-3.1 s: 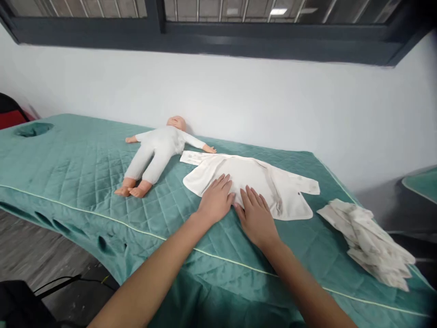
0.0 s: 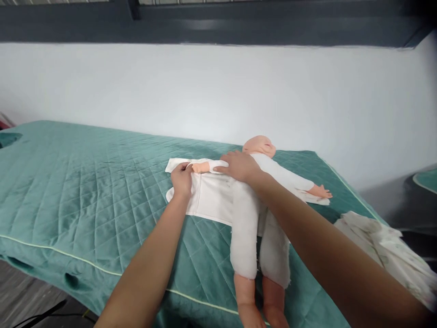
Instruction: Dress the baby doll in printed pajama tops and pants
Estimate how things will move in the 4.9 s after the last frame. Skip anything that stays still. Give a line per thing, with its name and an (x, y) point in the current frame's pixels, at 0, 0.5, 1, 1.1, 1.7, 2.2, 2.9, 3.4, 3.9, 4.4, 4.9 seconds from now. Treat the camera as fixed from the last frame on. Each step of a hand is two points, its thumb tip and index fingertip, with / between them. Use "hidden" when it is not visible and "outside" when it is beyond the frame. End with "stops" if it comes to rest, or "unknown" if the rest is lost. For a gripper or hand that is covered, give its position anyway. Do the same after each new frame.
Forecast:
baby doll with white cloth body: (258, 187) (258, 183) (259, 183) (256, 182) (247, 182) (245, 174) (245, 181) (248, 179) (241, 169) (236, 169) (233, 165)
printed pajama top: (217, 195) (217, 196) (216, 192) (216, 191) (275, 218) (218, 174) (225, 179) (222, 167) (228, 169) (228, 169) (268, 206)
left hand: (191, 164)/(193, 163) (206, 168)/(207, 167) (198, 175)/(198, 173) (203, 174)/(204, 173) (232, 155)/(233, 157) (261, 185)/(266, 185) (229, 209)/(222, 215) (249, 177)/(247, 166) (291, 182)/(296, 177) (270, 174)/(280, 171) (271, 171)/(276, 167)
right hand: (214, 167)/(221, 165) (215, 164)/(219, 161) (288, 176)/(286, 173) (288, 177)/(285, 174) (267, 183)/(263, 166) (262, 185)/(260, 167) (261, 185)/(261, 167) (263, 185)/(261, 168) (262, 186)/(259, 169) (266, 190)/(258, 178) (296, 186)/(302, 191)

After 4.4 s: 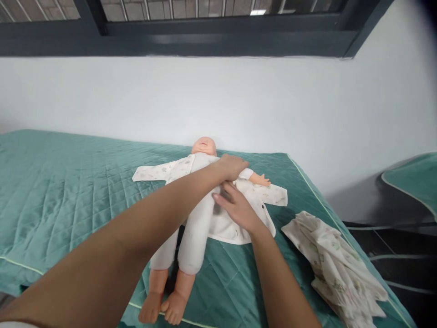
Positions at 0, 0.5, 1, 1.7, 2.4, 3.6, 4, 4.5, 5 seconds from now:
baby doll with white cloth body: (201, 171) (198, 168) (196, 172) (191, 193) (191, 193) (191, 193) (191, 193) (191, 193) (197, 190)
printed pajama top: (229, 219) (231, 207) (236, 199) (208, 181) (197, 185) (192, 185) (192, 185) (192, 185) (199, 181)
left hand: (233, 175)/(243, 172) (232, 172)/(239, 168) (233, 178)/(235, 172) (205, 154)/(206, 154) (193, 166)/(200, 159) (143, 217)/(147, 217) (146, 210)/(149, 205) (151, 194)/(154, 196) (178, 171)/(182, 172)
right hand: (217, 191)/(213, 180) (257, 186)/(261, 191) (273, 169)/(275, 179) (223, 208)/(207, 184) (223, 195)/(213, 182) (229, 216)/(230, 205) (241, 193)/(237, 193) (234, 181)/(230, 180) unknown

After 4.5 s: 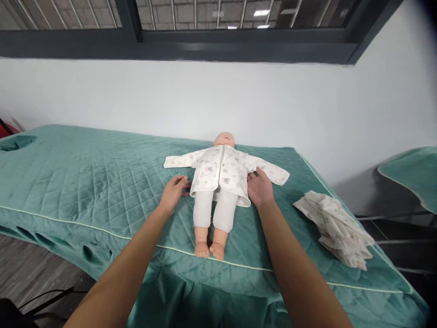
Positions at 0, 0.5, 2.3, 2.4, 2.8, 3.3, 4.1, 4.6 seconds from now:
baby doll with white cloth body: (220, 179) (223, 175) (228, 163) stops
printed pajama top: (221, 170) (224, 168) (228, 160) (227, 159) (226, 159) (228, 161) (207, 161) (205, 161)
left hand: (189, 176)/(189, 179) (206, 159)/(209, 161) (190, 155)/(186, 152) (194, 159)/(190, 154) (207, 184)/(204, 176) (202, 183)/(203, 179) (198, 163)/(200, 172) (194, 164)/(195, 171)

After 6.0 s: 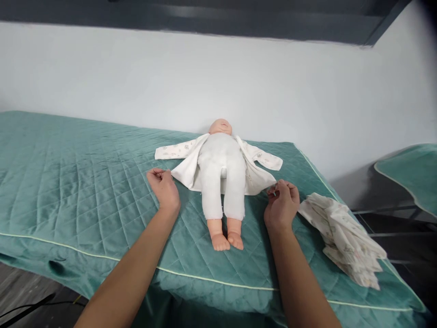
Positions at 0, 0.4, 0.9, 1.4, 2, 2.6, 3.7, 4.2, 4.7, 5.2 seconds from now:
printed pajama pants: (345, 237) (345, 237) (345, 237) (345, 237) (345, 237) (345, 237) (302, 284) hidden hidden outside
left hand: (169, 169)/(161, 172) (173, 168)/(165, 169) (177, 167)/(169, 167) (176, 169)/(172, 170) (193, 178)/(182, 167) (184, 179)/(183, 173) (201, 293)/(208, 258) unknown
right hand: (280, 180)/(281, 186) (258, 161)/(263, 157) (263, 151)/(262, 148) (250, 180)/(248, 166) (255, 192)/(256, 183) (263, 191)/(256, 185) (285, 283)/(294, 276) unknown

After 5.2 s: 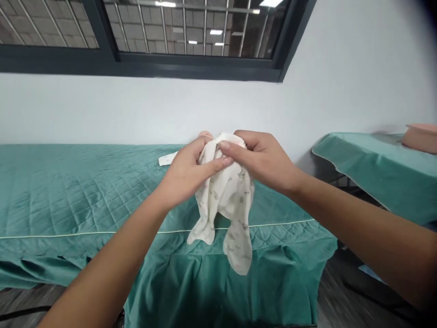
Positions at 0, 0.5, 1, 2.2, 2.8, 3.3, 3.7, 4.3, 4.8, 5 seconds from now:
baby doll with white cloth body: (205, 135) (205, 135) (205, 135) (205, 135) (205, 135) (217, 149) (213, 151) (209, 155) stops
printed pajama pants: (225, 193) (220, 207) (228, 216) (219, 218) (221, 204) (220, 183) (225, 185) (221, 185) (218, 182) (216, 182)
left hand: (230, 156)/(219, 154) (231, 191)/(232, 186) (236, 204)/(239, 198) (229, 193)/(228, 194) (234, 180)/(234, 181) (227, 166)/(227, 164) (225, 181)/(230, 172) (217, 167)/(221, 160) (214, 164)/(216, 157) (216, 163)/(216, 158)
right hand: (221, 142)/(232, 159) (229, 165)/(224, 166) (239, 174)/(231, 182) (230, 198)/(228, 197) (239, 182)/(234, 181) (236, 165)/(231, 168) unknown

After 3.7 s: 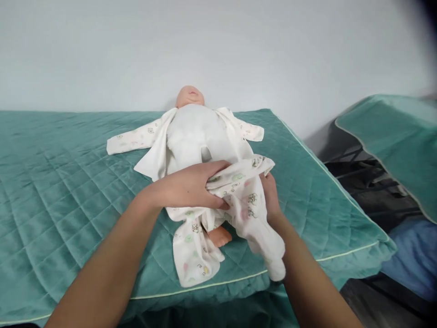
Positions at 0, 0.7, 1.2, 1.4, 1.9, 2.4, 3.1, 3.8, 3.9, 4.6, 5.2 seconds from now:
printed pajama pants: (225, 208) (216, 195) (210, 186) (206, 190) (200, 191) (202, 192) (199, 183) (212, 198) (212, 204) (220, 236) (213, 230)
left hand: (227, 206)/(236, 179) (209, 167)/(217, 149) (203, 157)/(207, 143) (208, 160)/(207, 147) (199, 145)/(198, 149) (196, 142)/(197, 142) (195, 143)/(197, 141) (203, 167)/(204, 164) (204, 179)/(205, 175) (211, 265)/(205, 254) (182, 233)/(183, 237)

